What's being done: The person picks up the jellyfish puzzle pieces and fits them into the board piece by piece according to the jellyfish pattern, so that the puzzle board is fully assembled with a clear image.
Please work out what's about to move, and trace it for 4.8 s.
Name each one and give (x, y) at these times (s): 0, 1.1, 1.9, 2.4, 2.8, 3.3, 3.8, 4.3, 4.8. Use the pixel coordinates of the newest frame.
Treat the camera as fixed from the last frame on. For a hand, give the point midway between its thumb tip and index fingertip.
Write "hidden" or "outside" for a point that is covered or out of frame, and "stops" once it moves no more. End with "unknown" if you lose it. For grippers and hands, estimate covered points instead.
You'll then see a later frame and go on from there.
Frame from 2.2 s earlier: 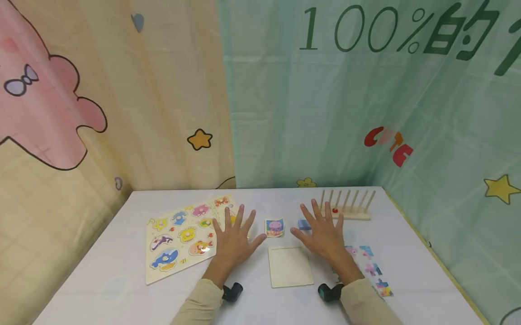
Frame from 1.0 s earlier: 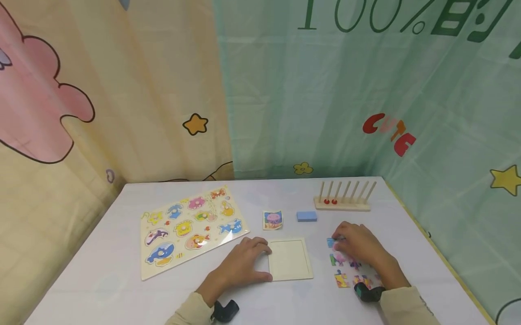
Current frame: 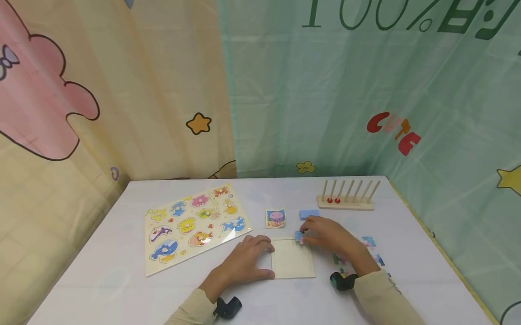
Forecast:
blue corner puzzle piece with pink patch: (300, 237) (278, 245) stops
pink jellyfish head puzzle piece: (353, 241) (353, 241) (353, 241) (353, 241) (350, 240) (322, 238) (289, 245) stops
right hand: (300, 240) (279, 248) (291, 239) (354, 244) (354, 243) (324, 241) (293, 246) (290, 247) (304, 241)

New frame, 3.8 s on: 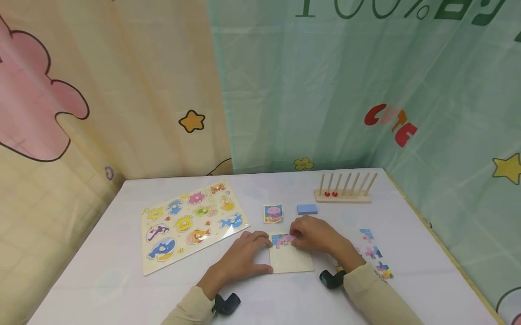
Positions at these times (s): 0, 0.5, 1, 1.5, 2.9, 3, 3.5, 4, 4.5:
blue corner puzzle piece with pale pink edge: (366, 235) (366, 235) (366, 235) (368, 234) (301, 239) stops
right hand: (290, 241) (288, 242) (302, 236) (367, 235) (299, 242) (298, 242) (297, 243) (337, 254) (333, 251)

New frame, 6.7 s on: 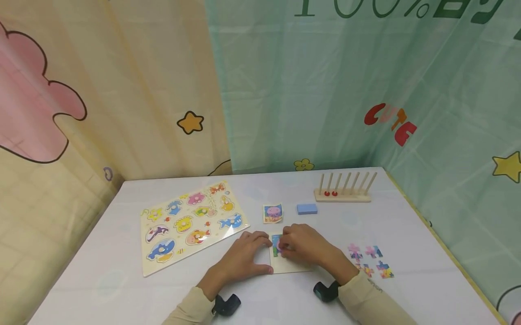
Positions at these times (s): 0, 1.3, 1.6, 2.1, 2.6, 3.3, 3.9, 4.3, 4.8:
pink jellyfish body puzzle piece: (355, 251) (355, 251) (355, 251) (355, 251) (355, 251) (355, 251) (315, 243) (289, 248) (289, 250)
right hand: (279, 254) (276, 251) (303, 239) (364, 257) (361, 256) (358, 254) (317, 245) (291, 250) (288, 252)

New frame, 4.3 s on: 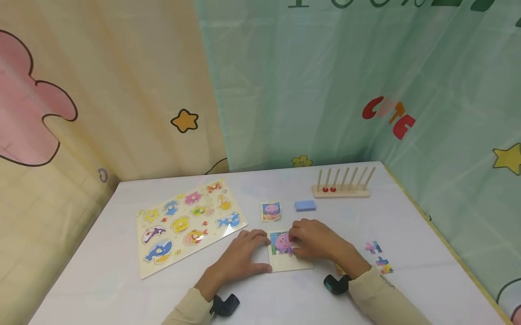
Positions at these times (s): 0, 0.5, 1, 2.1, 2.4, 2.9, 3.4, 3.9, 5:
pink and blue puzzle piece: (373, 246) (373, 246) (373, 246) (373, 246) (373, 246) (373, 246) (373, 246) (366, 244) (299, 246)
right hand: (290, 248) (287, 250) (287, 251) (288, 251) (294, 246) (371, 244) (373, 249) (363, 246) (295, 249)

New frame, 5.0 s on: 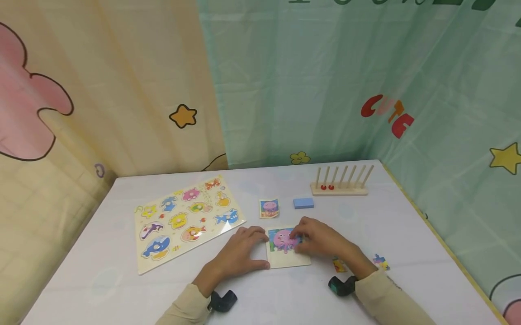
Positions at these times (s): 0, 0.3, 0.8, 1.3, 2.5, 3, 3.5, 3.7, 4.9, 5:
yellow corner puzzle piece: (339, 265) (339, 265) (339, 265) (339, 265) (339, 265) (339, 265) (340, 265) (338, 264) (276, 259) (276, 259)
right hand: (293, 246) (292, 249) (288, 248) (289, 246) (288, 247) (289, 246) (342, 264) (340, 266) (279, 261) (278, 260)

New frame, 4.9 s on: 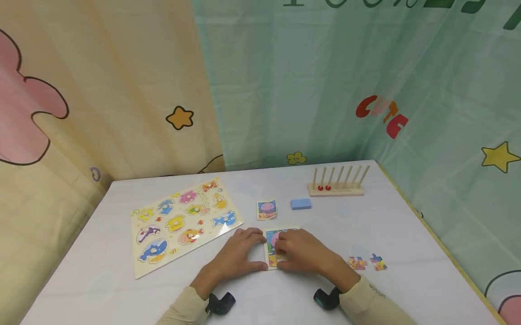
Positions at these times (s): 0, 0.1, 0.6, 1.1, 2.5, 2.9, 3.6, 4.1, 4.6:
orange and pink puzzle piece: (357, 263) (357, 263) (357, 263) (357, 263) (357, 263) (357, 263) (358, 264) (331, 252) (289, 255)
right hand: (277, 262) (275, 261) (273, 259) (273, 260) (276, 260) (286, 257) (363, 268) (335, 256) (293, 257)

